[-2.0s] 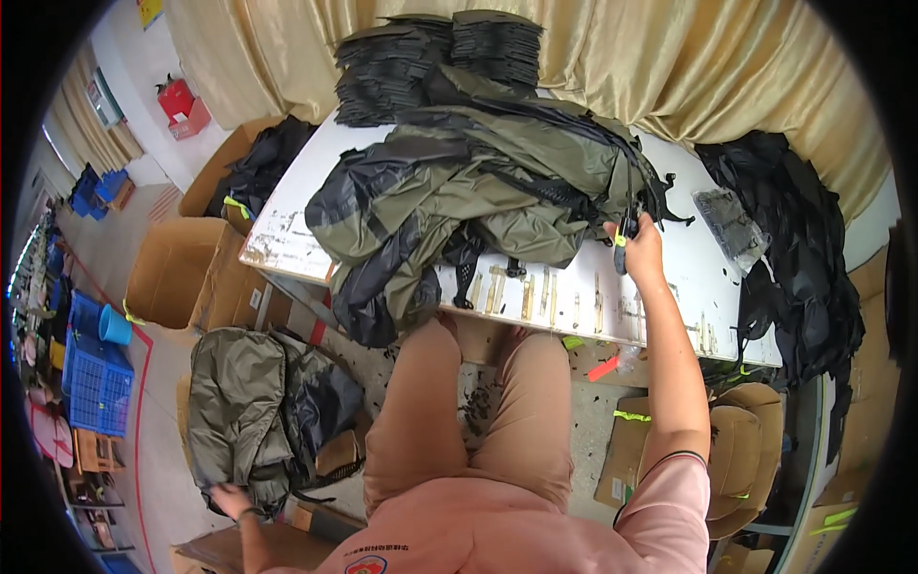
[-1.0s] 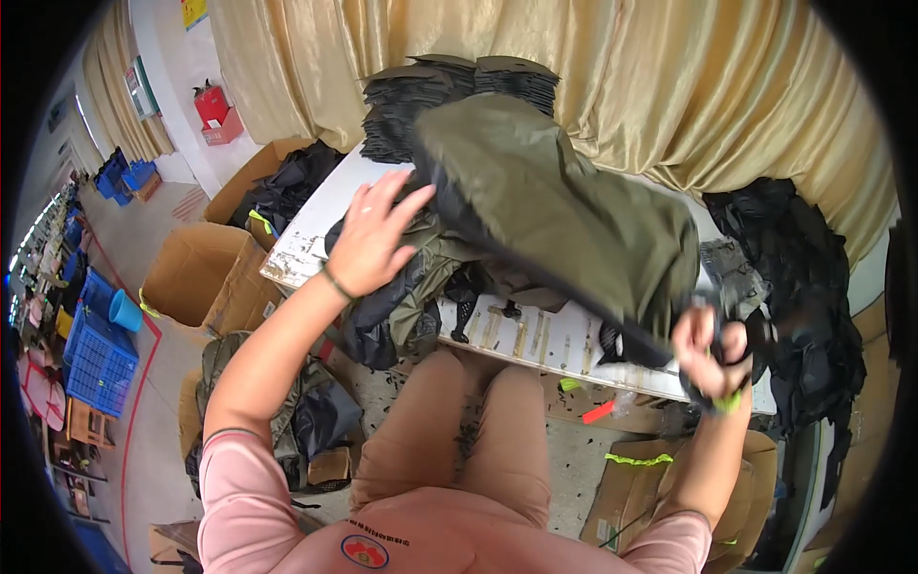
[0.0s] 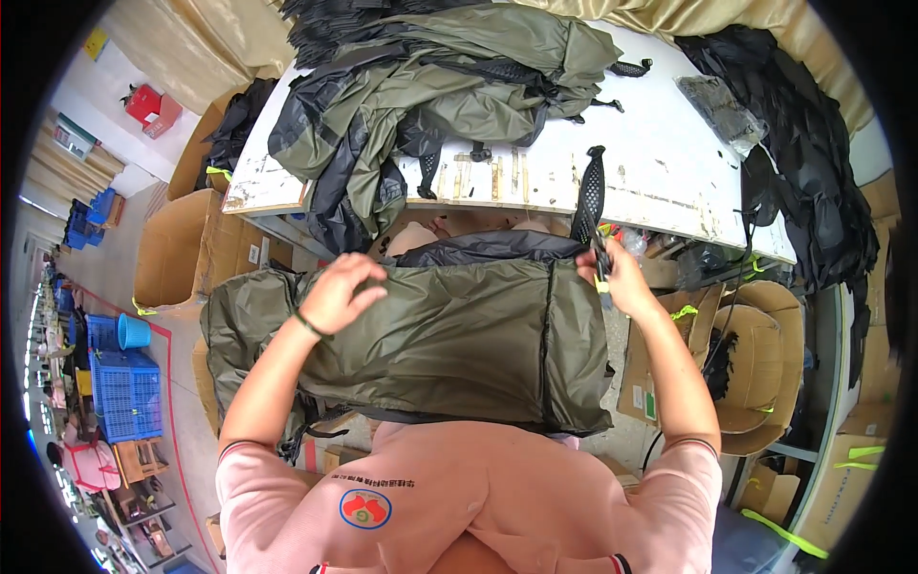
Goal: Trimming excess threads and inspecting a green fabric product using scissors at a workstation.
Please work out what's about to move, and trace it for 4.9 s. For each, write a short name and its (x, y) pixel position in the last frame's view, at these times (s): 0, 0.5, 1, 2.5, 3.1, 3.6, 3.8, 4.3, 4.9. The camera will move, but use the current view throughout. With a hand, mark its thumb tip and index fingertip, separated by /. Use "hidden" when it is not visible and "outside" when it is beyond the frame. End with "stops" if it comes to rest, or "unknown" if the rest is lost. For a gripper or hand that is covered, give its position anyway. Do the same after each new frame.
black scissors with neon yellow tape: (600, 260) (614, 260) (497, 274) (449, 277) (435, 281) (436, 286) (437, 286) (428, 285) (464, 273)
olive green and black fabric bag: (459, 342) (459, 350) (435, 349) (425, 351) (423, 351) (429, 353) (426, 352) (425, 349) (421, 343)
left hand: (384, 302)/(381, 281) (374, 302)/(371, 282) (375, 306)/(366, 293) (375, 308)/(364, 296) (376, 309)/(364, 296) (378, 309)/(366, 296) (367, 306)/(354, 289) (358, 305)/(347, 290) (335, 295)/(338, 278)
right hand: (587, 274)/(591, 264) (597, 272)/(601, 259) (502, 292)/(520, 257) (456, 297)/(467, 262) (444, 297)/(453, 270) (445, 306)/(455, 276) (445, 306)/(455, 275) (437, 309)/(446, 275) (459, 298)/(475, 288)

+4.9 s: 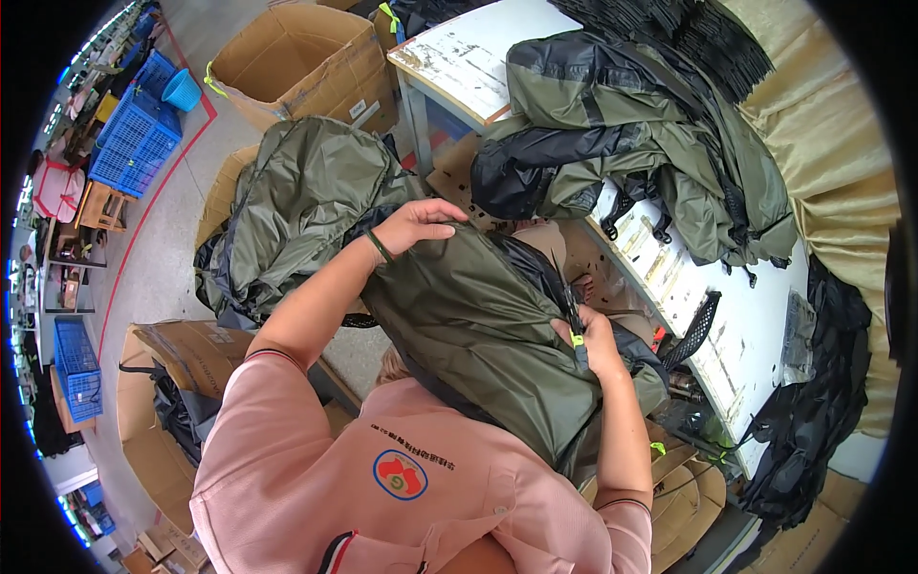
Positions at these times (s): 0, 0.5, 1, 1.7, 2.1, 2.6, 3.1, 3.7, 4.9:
black scissors with neon yellow tape: (571, 309) (573, 312) (630, 254) (843, 479) (613, 471) (592, 478) (654, 417) (652, 410) (654, 396)
olive green and black fabric bag: (488, 333) (491, 340) (522, 317) (751, 309) (516, 366) (536, 376) (538, 389) stops
left hand: (453, 233)/(466, 220) (492, 257)/(506, 255) (503, 386)/(483, 377) (307, 15)/(334, 15) (449, 228)/(458, 198) (622, 370)/(640, 359) (610, 377)/(629, 368) (608, 383)/(625, 375) (619, 395)/(636, 386)
right hand: (553, 326)/(568, 326) (555, 323)/(587, 304) (591, 266)/(607, 260) unknown

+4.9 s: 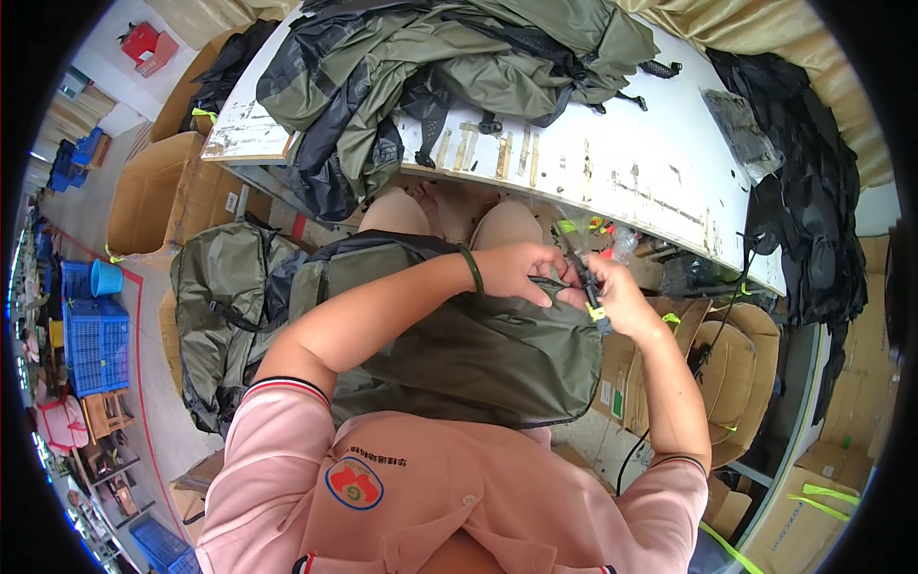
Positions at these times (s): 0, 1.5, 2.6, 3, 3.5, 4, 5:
black scissors with neon yellow tape: (587, 283) (575, 290) (563, 293) (574, 303) (574, 311) (620, 291) (442, 244)
olive green and black fabric bag: (456, 349) (406, 350) (405, 355) (404, 357) (405, 361) (416, 338) (389, 349)
left hand: (547, 304)/(564, 283) (480, 292)/(490, 275) (482, 293)/(494, 276) (476, 294)/(476, 289) (472, 299)/(471, 296) (377, 242)/(372, 229) (359, 259)/(365, 245)
right hand: (565, 301)/(576, 281) (571, 316)/(596, 286) (556, 320)/(583, 292) (559, 322)/(583, 301) (564, 330)/(585, 311) (620, 301)/(632, 285) (455, 270)/(473, 233)

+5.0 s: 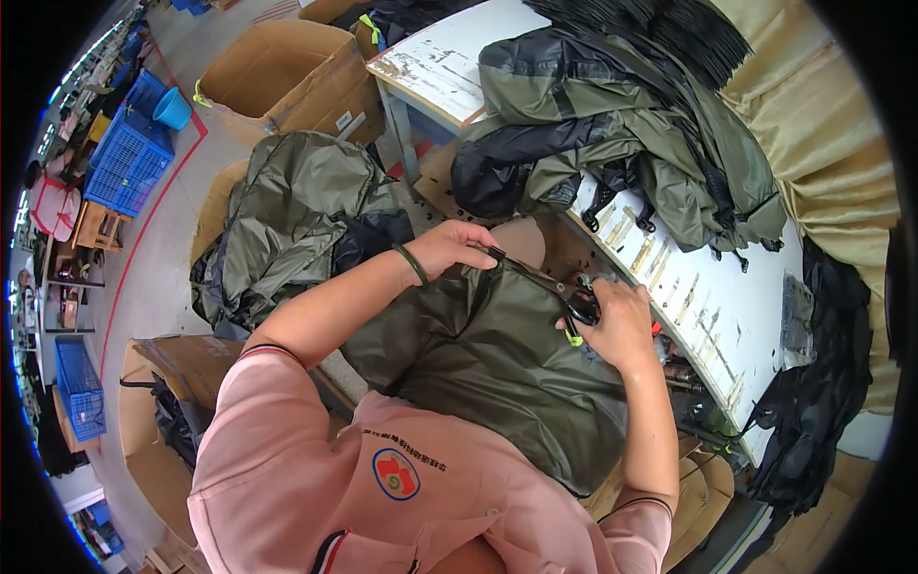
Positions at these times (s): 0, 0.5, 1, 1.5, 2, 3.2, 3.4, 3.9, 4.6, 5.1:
black scissors with neon yellow tape: (568, 297) (550, 281) (570, 278) (725, 264) (769, 249) (679, 480) (587, 472) (636, 364) (657, 371) (653, 368)
olive green and black fabric bag: (495, 366) (486, 359) (496, 357) (282, 214) (328, 214) (389, 211) stops
olive green and black fabric bag: (696, 122) (696, 122) (696, 122) (696, 122) (715, 150) (601, 326) (511, 351) (492, 342) (499, 346) (499, 345)
left hand: (492, 267)/(501, 257) (494, 264)/(502, 256) (497, 258)/(502, 255) (161, 247)/(169, 243) (311, 291)/(306, 245) (498, 278)/(514, 276) (379, 372)/(402, 353) (478, 262)/(481, 249) (471, 283)/(471, 267) (468, 283)/(471, 270)
right hand: (567, 325)/(597, 304) (550, 308)/(583, 285) (568, 300)/(598, 292) (712, 260)/(725, 269) (751, 228)/(753, 235) (661, 478)/(669, 469) (574, 491)/(581, 479) (619, 373)/(632, 360) (645, 382)/(655, 374) (639, 379)/(651, 371)

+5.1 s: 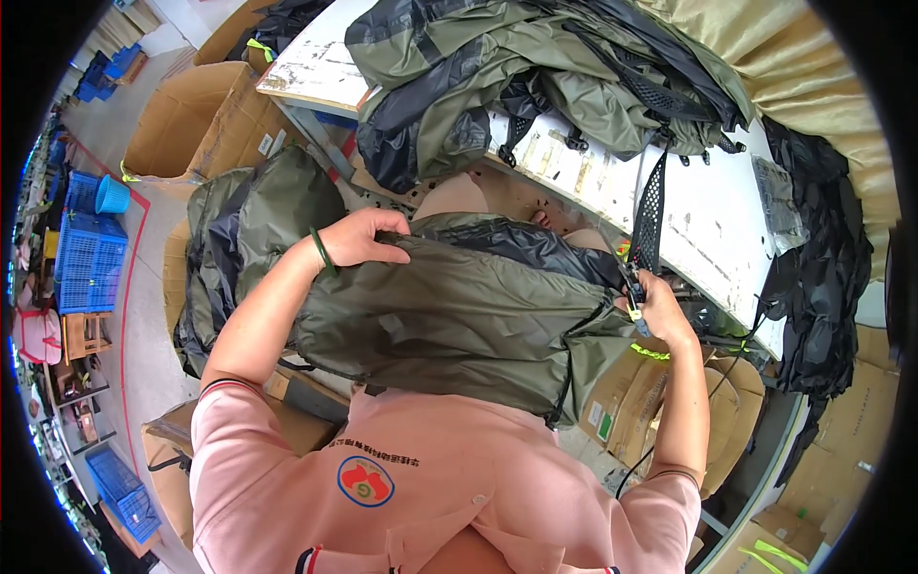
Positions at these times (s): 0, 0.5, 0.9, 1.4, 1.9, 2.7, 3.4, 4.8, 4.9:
black scissors with neon yellow tape: (633, 290) (636, 309) (636, 320) (638, 336) (640, 339) (530, 281) (517, 274) (497, 277) (495, 278)
olive green and black fabric bag: (462, 313) (468, 321) (492, 323) (499, 337) (483, 328) (439, 314) (428, 319) (418, 319) (418, 319)
left hand: (407, 261)/(406, 248) (538, 274)/(538, 263) (548, 278)/(541, 280) (575, 331)/(590, 327) (518, 299)/(525, 284) (414, 269)/(411, 242) (413, 269)/(409, 245) (409, 278)/(408, 248) (407, 279)/(406, 249)
right hand: (621, 305)/(632, 293) (625, 327)/(630, 309) (631, 340)/(629, 321) (621, 354)/(633, 337) (630, 353)/(637, 338) (523, 306)/(551, 273) (518, 295)/(537, 270) (492, 304)/(507, 277) (490, 306)/(508, 279)

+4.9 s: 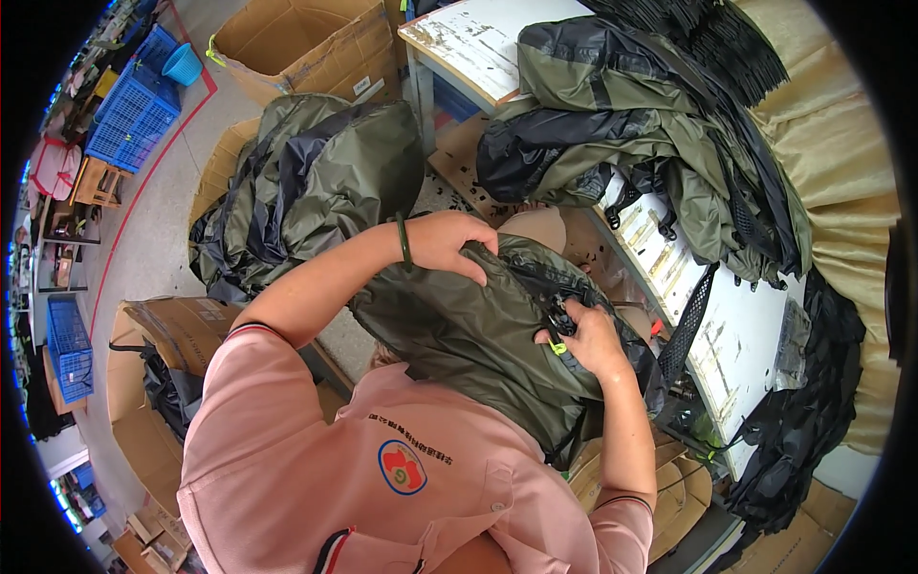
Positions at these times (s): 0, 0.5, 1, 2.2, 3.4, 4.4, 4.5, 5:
black scissors with neon yellow tape: (554, 316) (546, 311) (563, 325) (558, 294) (788, 492) (638, 448) (657, 425) (655, 420)
olive green and black fabric bag: (480, 327) (480, 331) (478, 322) (483, 325) (665, 223) (560, 370) (563, 377) (557, 378)
left hand: (483, 285)/(490, 256) (482, 288)/(489, 256) (453, 237)/(460, 220) (472, 268)/(495, 249) outside (619, 371)/(641, 367) (614, 377)/(639, 372) (610, 380)/(640, 371)
right hand: (540, 339)/(563, 321) (532, 335)/(559, 316) (548, 339)/(565, 334) (547, 309)/(570, 293) (810, 460)/(820, 440) (616, 454)/(638, 454) (637, 442)/(661, 440) (637, 444)/(661, 433)

